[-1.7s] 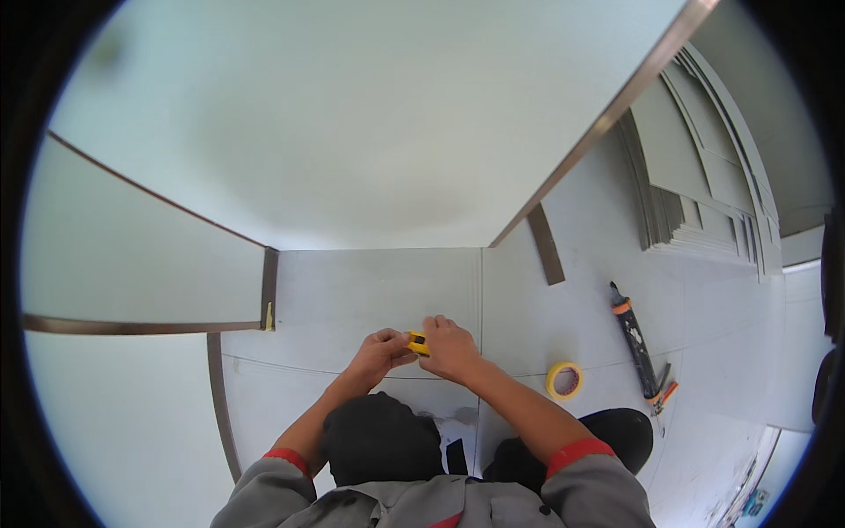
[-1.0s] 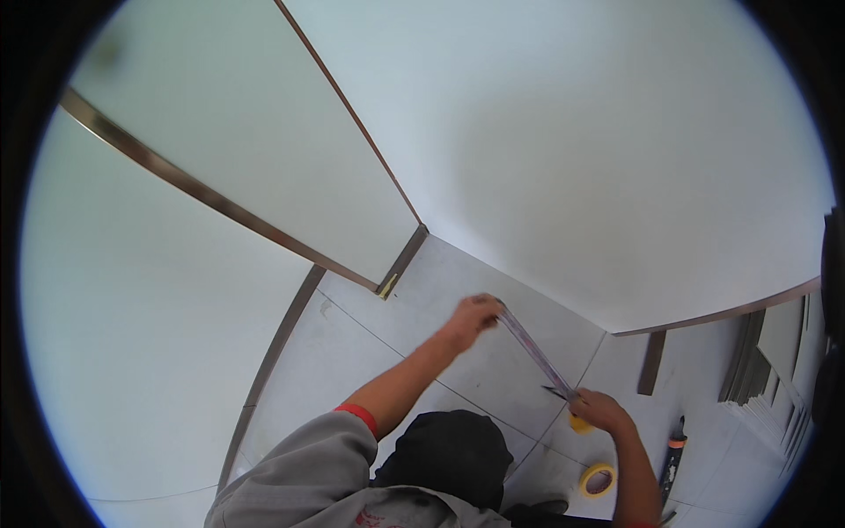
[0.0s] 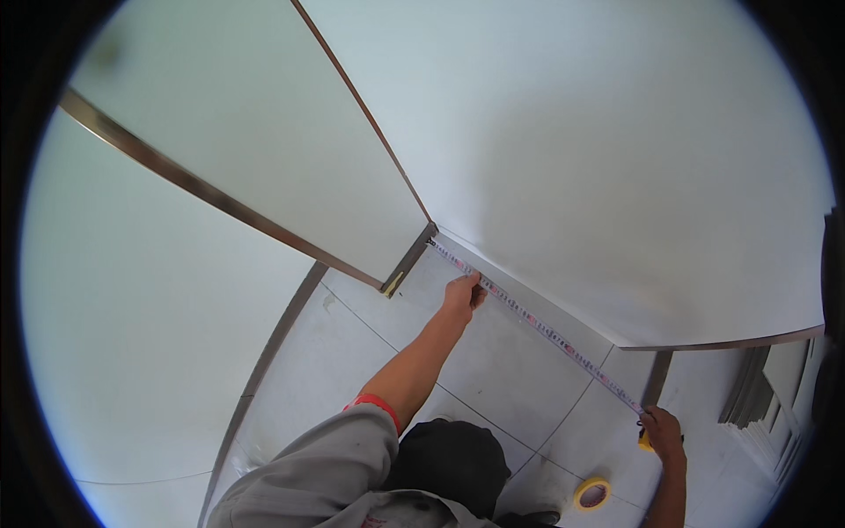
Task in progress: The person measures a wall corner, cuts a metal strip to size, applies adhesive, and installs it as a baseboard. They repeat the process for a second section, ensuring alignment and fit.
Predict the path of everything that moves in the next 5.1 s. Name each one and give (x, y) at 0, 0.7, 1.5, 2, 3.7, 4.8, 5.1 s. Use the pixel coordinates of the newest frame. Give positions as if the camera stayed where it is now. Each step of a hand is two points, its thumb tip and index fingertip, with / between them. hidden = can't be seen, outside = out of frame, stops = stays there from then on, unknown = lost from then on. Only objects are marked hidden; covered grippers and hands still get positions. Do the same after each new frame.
yellow tape measure: (647, 438) (674, 470) (648, 444) (640, 435) (637, 454) (634, 440) (634, 441)
left hand: (476, 272)/(479, 280) (517, 280)/(520, 289) (458, 293)/(462, 299) (445, 290)/(451, 297) (457, 305)/(461, 312) (442, 296)/(448, 304) (443, 296)/(449, 304)
right hand: (645, 417)/(645, 419) (685, 440)/(684, 443) (653, 428)/(654, 430) (646, 420)/(647, 421) (645, 429)/(648, 431) (640, 423)/(640, 425) (640, 424)/(640, 427)

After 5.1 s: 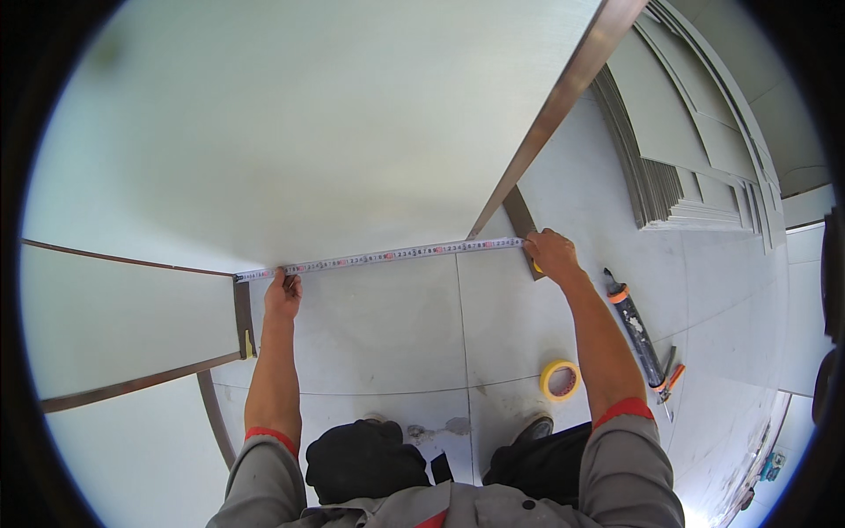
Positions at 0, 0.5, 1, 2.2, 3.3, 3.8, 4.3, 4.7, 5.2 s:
yellow tape measure: (537, 264) (537, 264) (536, 264) (538, 264) (567, 281) (578, 278) (579, 268) (568, 269) (564, 269)
left hand: (277, 268)/(287, 271) (278, 268)/(287, 272) (277, 269)/(286, 272) (279, 268)/(288, 272) (294, 260)/(304, 265) (308, 253)/(318, 259) (301, 257)/(309, 262) stops
right hand: (528, 244)/(532, 247) (527, 243)/(532, 246) (526, 243)/(531, 246) (529, 244)/(534, 247) (558, 257)/(563, 258) (572, 251)/(575, 252) (563, 246)/(567, 247) (559, 248)/(563, 251) (555, 247)/(559, 251)

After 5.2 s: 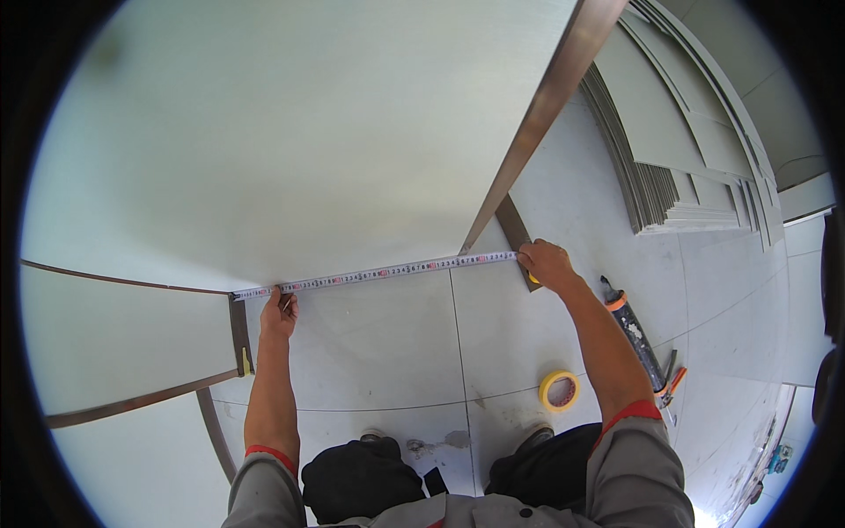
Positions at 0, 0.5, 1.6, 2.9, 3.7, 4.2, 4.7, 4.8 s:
yellow tape measure: (533, 277) (533, 279) (567, 486) hidden hidden hidden hidden hidden
left hand: (274, 287)/(283, 290) (273, 287)/(281, 291) (320, 474)/(324, 451) outside unknown
right hand: (521, 256)/(526, 260) (520, 258)/(525, 261) (552, 478)/(549, 471) unknown

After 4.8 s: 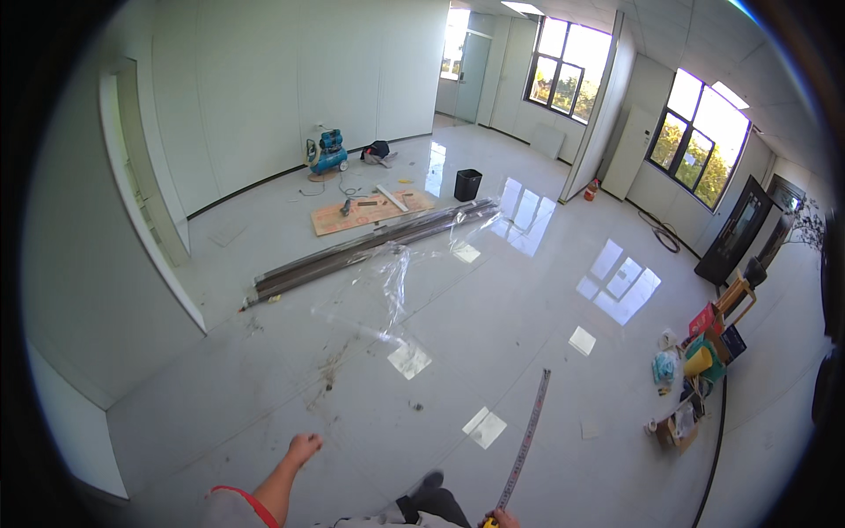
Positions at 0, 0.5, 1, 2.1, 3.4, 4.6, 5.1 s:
yellow tape measure: (490, 523) (494, 305) (503, 220) (502, 169) (508, 177) (458, 124) (431, 114)
long brown metal baseboard strip: hidden hidden hidden hidden (476, 168) (469, 102) (427, 110)
left hand: (319, 438)/(319, 445) (366, 378)/(362, 386) (440, 210)/(438, 217) (493, 167)/(497, 170) (500, 178)/(502, 178) (451, 121)/(451, 122) (425, 112)/(426, 111)
right hand: (495, 513)/(484, 520) (494, 291)/(490, 297) (500, 214)/(497, 218) (543, 185)/(544, 188) (512, 156)/(510, 156) (484, 88)/(483, 88) unknown

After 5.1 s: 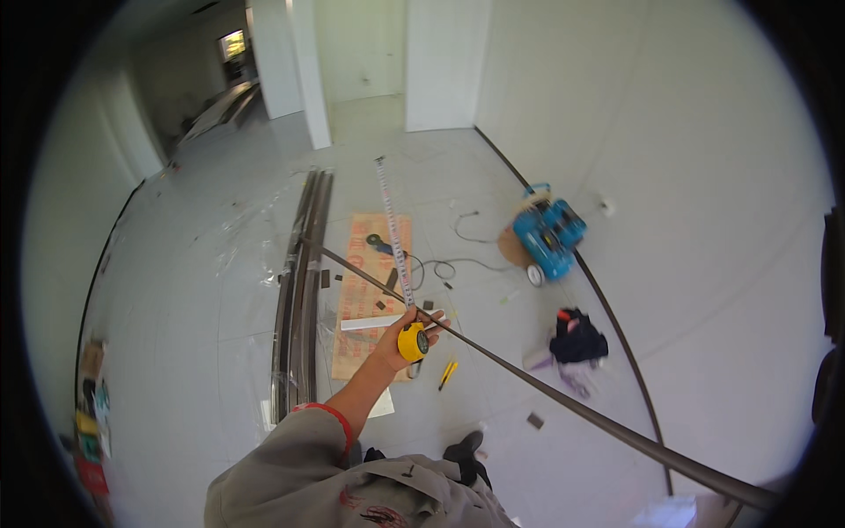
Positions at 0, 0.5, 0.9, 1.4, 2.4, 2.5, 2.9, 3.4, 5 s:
yellow tape measure: (413, 342) (460, 213) (433, 106) (343, 190) (410, 350) (414, 364) (406, 366) (406, 386) (419, 371)
long brown metal baseboard strip: (469, 343) (478, 182) (393, 106) (292, 57) (363, 283) (374, 293) (379, 311) (379, 328) (391, 346)
left hand: (412, 307)/(426, 317) (445, 183)/(464, 185) (404, 80)/(426, 77) (303, 191)/(286, 180) (386, 368)/(383, 365) (392, 380)/(389, 377) (390, 376)/(391, 372) (392, 392)/(393, 389) (405, 375)/(405, 372)

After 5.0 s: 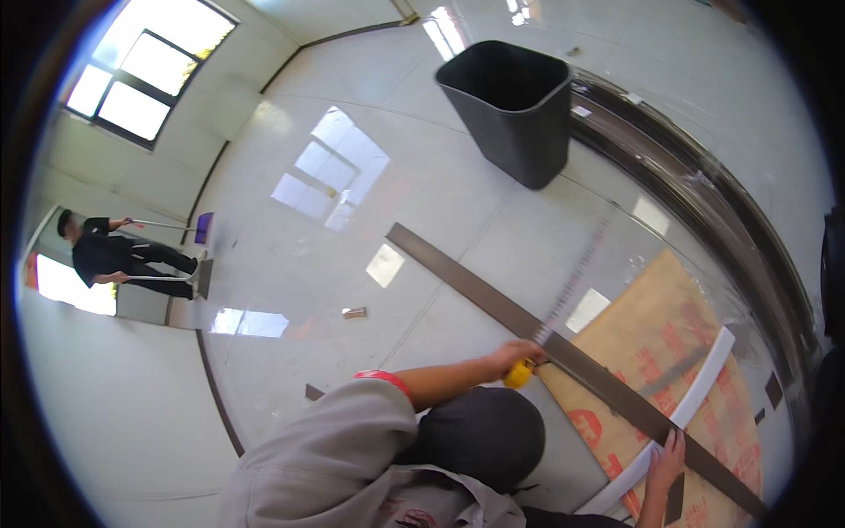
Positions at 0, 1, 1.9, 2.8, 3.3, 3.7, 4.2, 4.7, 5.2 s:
yellow tape measure: (519, 374) (450, 332) (593, 364) (635, 453) (674, 466) (679, 461) (686, 467) (699, 465) (682, 432)
long brown metal baseboard strip: (601, 383) (632, 425) (613, 402) (613, 402) (614, 381) (646, 403) stops
left hand: (539, 348)/(544, 355) (467, 326)/(470, 327) (608, 327)/(626, 345) (515, 326)/(519, 335) (496, 284)/(500, 291) (555, 359)/(553, 348) (630, 435)/(660, 417) (639, 455)/(671, 430) (637, 449)/(668, 429)
right hand: (656, 454)/(672, 431) (642, 451)/(658, 430) (600, 358)/(604, 334) (633, 431)/(635, 437) (678, 445)/(684, 451) (683, 441)/(687, 447) (690, 448)/(697, 452) (689, 462)/(704, 458) outside

